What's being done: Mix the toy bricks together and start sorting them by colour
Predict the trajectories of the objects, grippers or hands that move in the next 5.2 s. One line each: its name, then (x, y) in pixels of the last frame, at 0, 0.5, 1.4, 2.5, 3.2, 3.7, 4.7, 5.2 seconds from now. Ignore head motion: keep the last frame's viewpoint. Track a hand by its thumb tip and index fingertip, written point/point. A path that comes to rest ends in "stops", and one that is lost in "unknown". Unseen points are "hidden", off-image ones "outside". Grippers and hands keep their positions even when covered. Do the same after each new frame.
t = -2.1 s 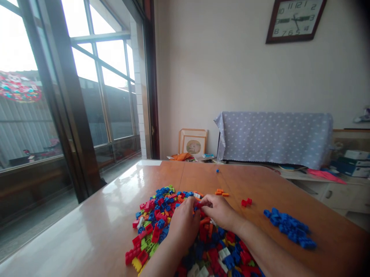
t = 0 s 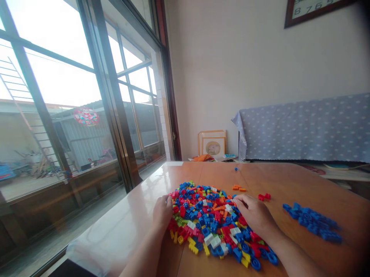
white brick: (234, 199) (233, 200) (235, 197) (242, 198) stops

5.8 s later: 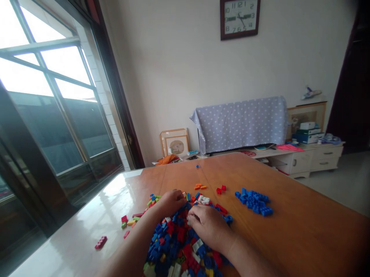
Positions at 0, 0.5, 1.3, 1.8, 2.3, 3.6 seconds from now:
left hand: (185, 201)/(182, 204) (184, 216)/(182, 222) (179, 217)/(183, 215) (179, 225)/(183, 223) (183, 229)/(188, 218) (181, 219)/(186, 212)
right hand: (192, 217)/(191, 221) (192, 217)/(193, 224) outside/(177, 252) (197, 232)/(194, 229) (209, 208)/(206, 207) (197, 222)/(192, 210)

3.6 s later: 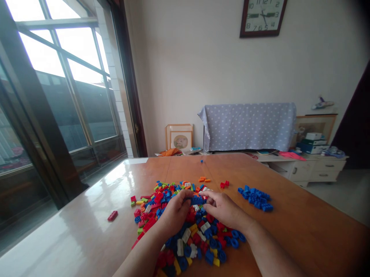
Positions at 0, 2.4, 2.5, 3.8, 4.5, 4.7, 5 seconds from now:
left hand: (192, 201)/(195, 197) (187, 201)/(190, 200) (187, 201)/(189, 200) (191, 207)/(189, 213) (188, 199)/(185, 209) (193, 210)/(192, 208) (191, 220)/(193, 213)

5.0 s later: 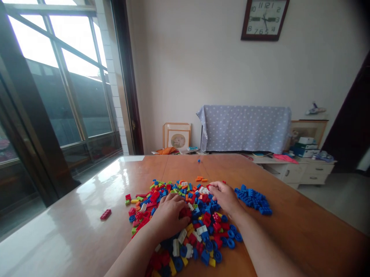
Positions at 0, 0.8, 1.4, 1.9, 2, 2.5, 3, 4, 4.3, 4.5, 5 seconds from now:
small red brick: (209, 188) (225, 185) (222, 183) (221, 185) (221, 185) hidden hidden hidden hidden hidden hidden
small red brick: hidden hidden (185, 202) (189, 199) (190, 198) (223, 186) (221, 188) (220, 186) (220, 186) (220, 186) hidden
handful of red bricks: hidden hidden hidden hidden hidden (182, 201) (180, 200) (189, 198) (188, 199) (191, 198) (223, 190)
left hand: (188, 220)/(190, 213) (186, 209)/(186, 206) (185, 207)/(189, 201) (189, 206)/(193, 200) (190, 207)/(193, 200) (190, 201)/(189, 203) (188, 199)/(187, 201) (188, 194)/(189, 199) (188, 194)/(192, 199) (190, 198)/(192, 197) (183, 192)/(183, 193)
right hand: (211, 187)/(209, 187) (224, 188)/(224, 182) (222, 184)/(222, 181) (192, 201)/(189, 197) (192, 201)/(190, 197) (222, 188)/(222, 186) (224, 189)/(224, 187) (190, 205)/(187, 194) (191, 203)/(187, 195) (193, 200)/(188, 194) (222, 193)/(220, 189)

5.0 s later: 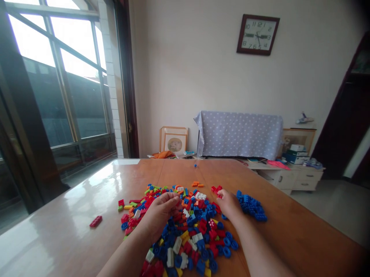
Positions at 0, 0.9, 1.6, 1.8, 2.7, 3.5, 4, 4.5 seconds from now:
handful of red bricks: (220, 195) (223, 195) (221, 194) (221, 194) (219, 195) (218, 195) (219, 189) (211, 189)
right hand: (219, 199)/(216, 195) (226, 193)/(223, 191) (223, 196)/(221, 193) (222, 197)/(219, 197) (221, 199)/(222, 203) (220, 197)/(220, 197) (218, 194)/(216, 189) (213, 188)/(211, 186)

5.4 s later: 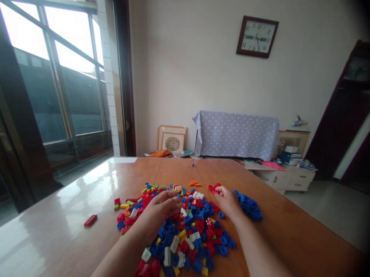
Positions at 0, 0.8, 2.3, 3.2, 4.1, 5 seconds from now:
small blue brick: hidden hidden hidden (169, 192) (180, 200) (239, 190)
left hand: (179, 198)/(179, 196) (172, 191)/(171, 191) (174, 215)/(176, 217) (172, 191)/(176, 196) (183, 216)/(183, 195) (180, 204)/(180, 198)
right hand: (216, 195)/(214, 192) (217, 195)/(214, 192) (197, 206)/(192, 204) (196, 204)/(191, 204) (188, 213)/(179, 201) (237, 191)/(237, 187)

